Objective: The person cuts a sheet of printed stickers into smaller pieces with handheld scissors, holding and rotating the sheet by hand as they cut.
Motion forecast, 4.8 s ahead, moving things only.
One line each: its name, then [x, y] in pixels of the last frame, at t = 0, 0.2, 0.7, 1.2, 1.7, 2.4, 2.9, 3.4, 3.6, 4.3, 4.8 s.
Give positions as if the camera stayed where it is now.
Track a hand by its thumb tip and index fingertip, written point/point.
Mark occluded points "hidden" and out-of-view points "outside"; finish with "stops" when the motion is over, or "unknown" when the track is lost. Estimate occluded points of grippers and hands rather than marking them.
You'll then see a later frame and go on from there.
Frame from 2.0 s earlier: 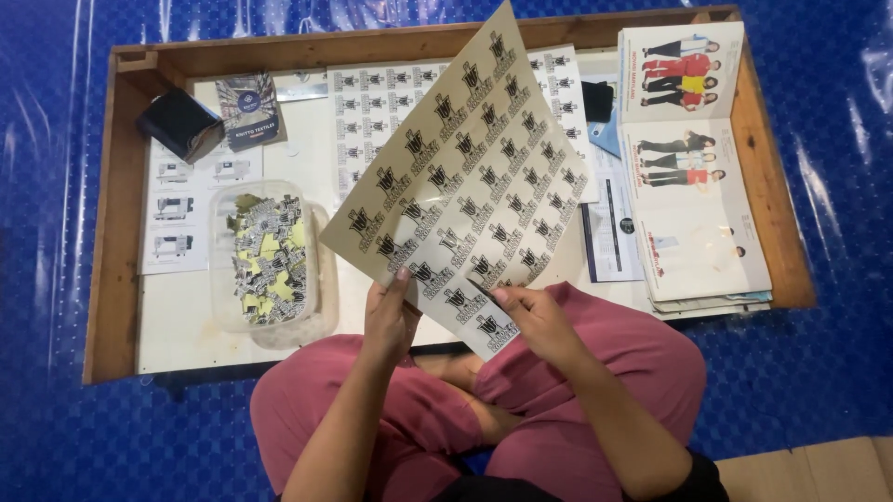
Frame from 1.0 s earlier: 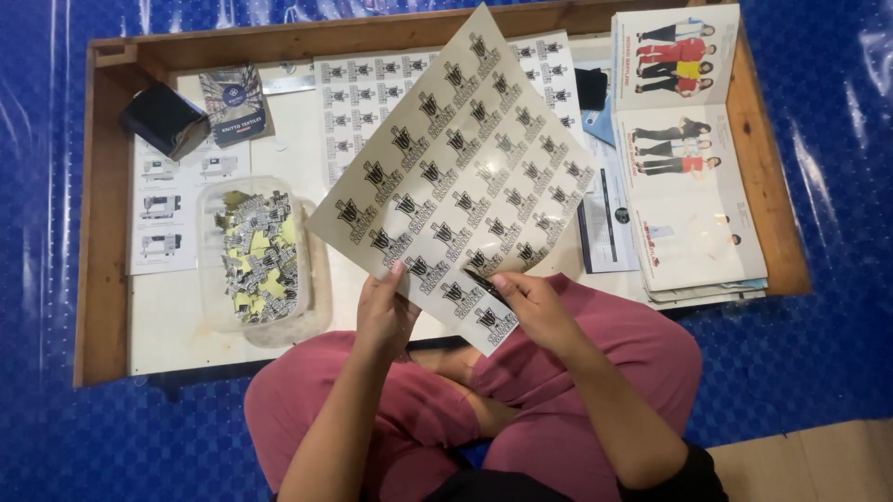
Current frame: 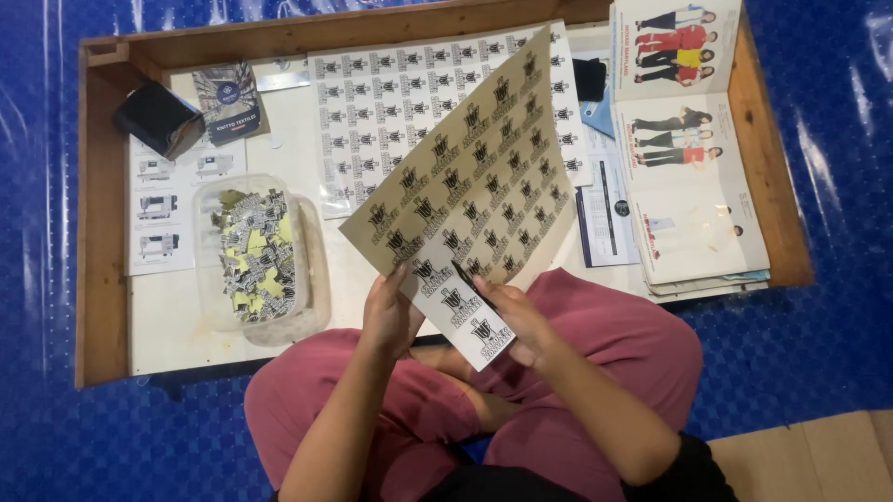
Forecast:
printed sticker sheet: [474, 195] [474, 194] [478, 198] [480, 195] [480, 192] [481, 190] [481, 190] [485, 198] [487, 199] [490, 209] [494, 205]
left hand: [403, 263]/[416, 245] [399, 263]/[412, 244] [405, 260]/[423, 247] [417, 263]/[430, 254] [412, 244]/[422, 252] [413, 245]/[423, 254] [414, 244]/[426, 255] [418, 242]/[427, 264] [422, 242]/[429, 266] [428, 247]/[435, 271] [430, 246]/[435, 272]
right hand: [475, 281]/[468, 301] [473, 276]/[465, 300] [476, 275]/[462, 303] [468, 284]/[464, 305] [458, 286]/[458, 300] [461, 286]/[458, 295] [458, 285]/[456, 296] stops

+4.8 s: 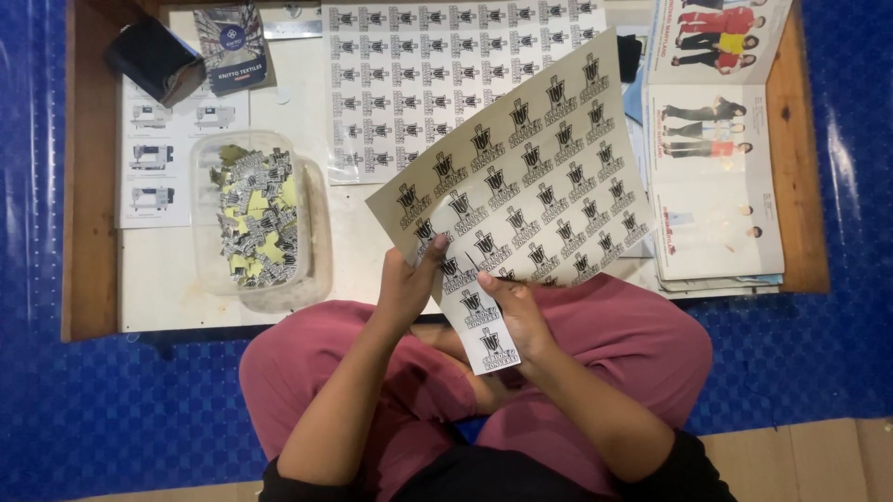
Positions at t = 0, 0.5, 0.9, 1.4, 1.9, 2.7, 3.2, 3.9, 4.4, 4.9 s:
printed sticker sheet: [520, 188] [522, 191] [524, 193] [525, 196] [525, 199] [529, 196] [534, 198] [530, 198] [442, 167] [471, 192]
small black scissors: [473, 264] [475, 263] [474, 263] [475, 260] [475, 260] [477, 257] [479, 257] [478, 255] [483, 295] [521, 269]
left hand: [449, 227]/[450, 254] [455, 232]/[448, 264] [458, 231]/[448, 264] [457, 236]/[450, 269] [460, 239]/[448, 270] [467, 236]/[451, 271] [467, 243]/[453, 276] [467, 242]/[456, 270] [377, 220]/[391, 225] [397, 212]/[406, 225]
right hand: [471, 265]/[465, 282] [471, 263]/[463, 284] [470, 262]/[465, 283] [475, 268]/[466, 289] [474, 264]/[468, 285] [478, 269]/[472, 288] [475, 263]/[468, 277] [479, 264]/[471, 280] [492, 279]/[473, 287] [525, 237]/[519, 257]

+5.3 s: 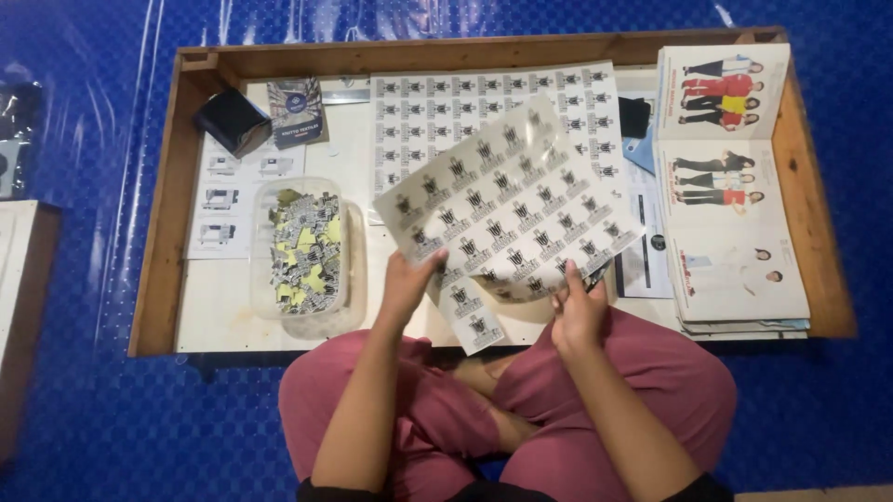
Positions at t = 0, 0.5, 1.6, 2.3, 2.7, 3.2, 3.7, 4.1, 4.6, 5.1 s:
printed sticker sheet: [505, 212] [502, 245] [508, 234] [506, 232] [510, 235] [510, 237] [510, 237] [510, 241] [508, 227] [517, 220]
small black scissors: [589, 284] [559, 286] [477, 274] [480, 269] [472, 271] [469, 258] [468, 258] [470, 261] [472, 251] [479, 259]
left hand: [454, 256]/[443, 250] [452, 258]/[435, 252] [447, 246]/[438, 249] [444, 247]/[438, 253] [448, 249]/[444, 255] [454, 244]/[452, 253] [455, 245]/[451, 252] [458, 246]/[454, 255] [461, 239]/[456, 252] [469, 252]/[457, 267]
right hand: [571, 265]/[582, 274] [581, 266]/[567, 267] [469, 259]/[465, 275] [472, 253]/[471, 270] [472, 258]/[475, 283] [477, 264]/[463, 268] [464, 275]/[456, 289] [475, 274]/[462, 284] [475, 271]/[459, 282] [485, 275]/[475, 285]

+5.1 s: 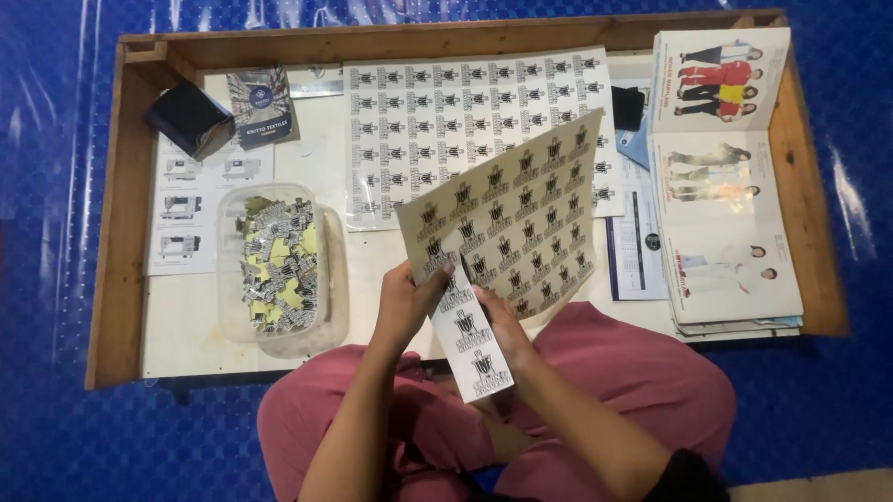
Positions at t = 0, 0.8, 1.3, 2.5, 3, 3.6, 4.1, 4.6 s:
printed sticker sheet: [509, 234] [517, 251] [514, 248] [516, 242] [522, 246] [519, 240] stops
left hand: [458, 271]/[445, 287] [469, 285]/[454, 303] [463, 269]/[458, 300] [461, 272]/[455, 301] [463, 270]/[461, 300] [464, 264]/[462, 295] [466, 269]/[461, 300] [468, 273]/[459, 305]
right hand: [476, 291]/[465, 302] [480, 296]/[452, 299] [486, 307]/[458, 315] [483, 299]/[455, 306] [486, 297]/[461, 305] [480, 290]/[449, 294] stops

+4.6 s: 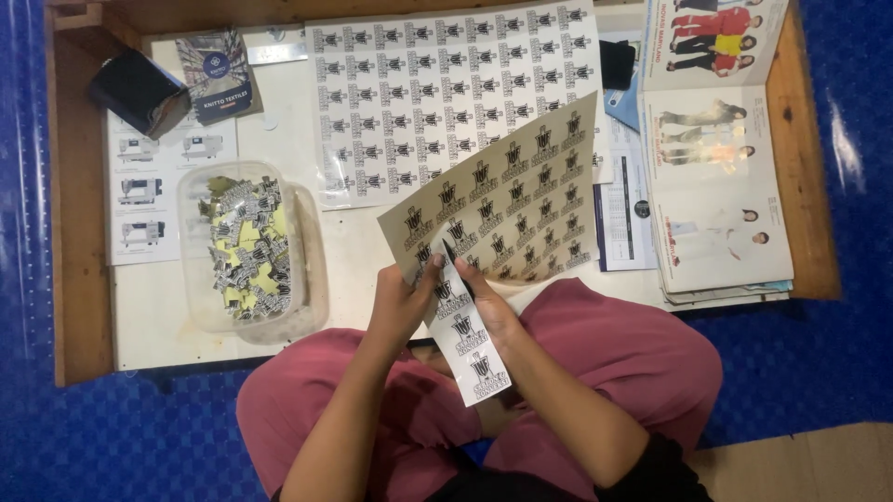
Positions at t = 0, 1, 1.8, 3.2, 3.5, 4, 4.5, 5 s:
printed sticker sheet: [500, 212] [502, 212] [491, 215] [496, 229] [495, 227] stops
small black scissors: [453, 258] [454, 256] [463, 293] [460, 233] [458, 234] [451, 242] [444, 250] [445, 251]
left hand: [444, 254]/[435, 288] [449, 255]/[437, 289] [428, 227]/[429, 251] [447, 252]/[421, 257] [419, 249]/[411, 253] [415, 245]/[408, 250] [414, 246]/[403, 255] [409, 240]/[405, 249]
right hand: [462, 270]/[427, 279] [456, 257]/[439, 279] [470, 279]/[450, 294] [443, 260]/[465, 241] [441, 262]/[465, 242] [457, 245]/[441, 258] [454, 253]/[446, 268] [455, 254]/[448, 262]

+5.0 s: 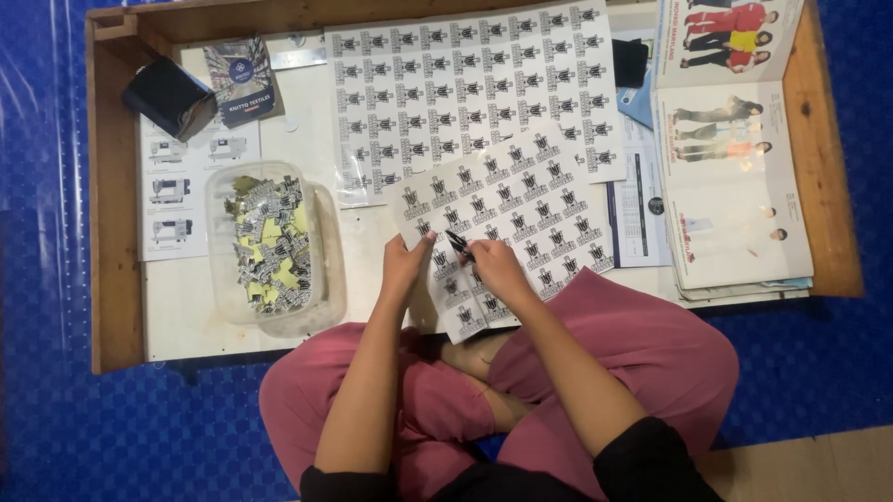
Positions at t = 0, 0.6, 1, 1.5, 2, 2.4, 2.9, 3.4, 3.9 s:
left hand: [425, 237]/[421, 246] [439, 231]/[436, 237] [446, 235]/[445, 238] [445, 246]/[445, 250] [439, 231]/[441, 256] [440, 230]/[440, 258] [443, 226]/[438, 260] [445, 228]/[440, 261] [448, 234]/[443, 260]
right hand: [470, 250]/[463, 258] [473, 250]/[457, 260] [457, 251]/[457, 260] [470, 265]/[456, 276] [461, 268]/[453, 273] [466, 271]/[455, 274] [469, 268]/[458, 274] [469, 267]/[456, 279] [476, 264]/[458, 278]

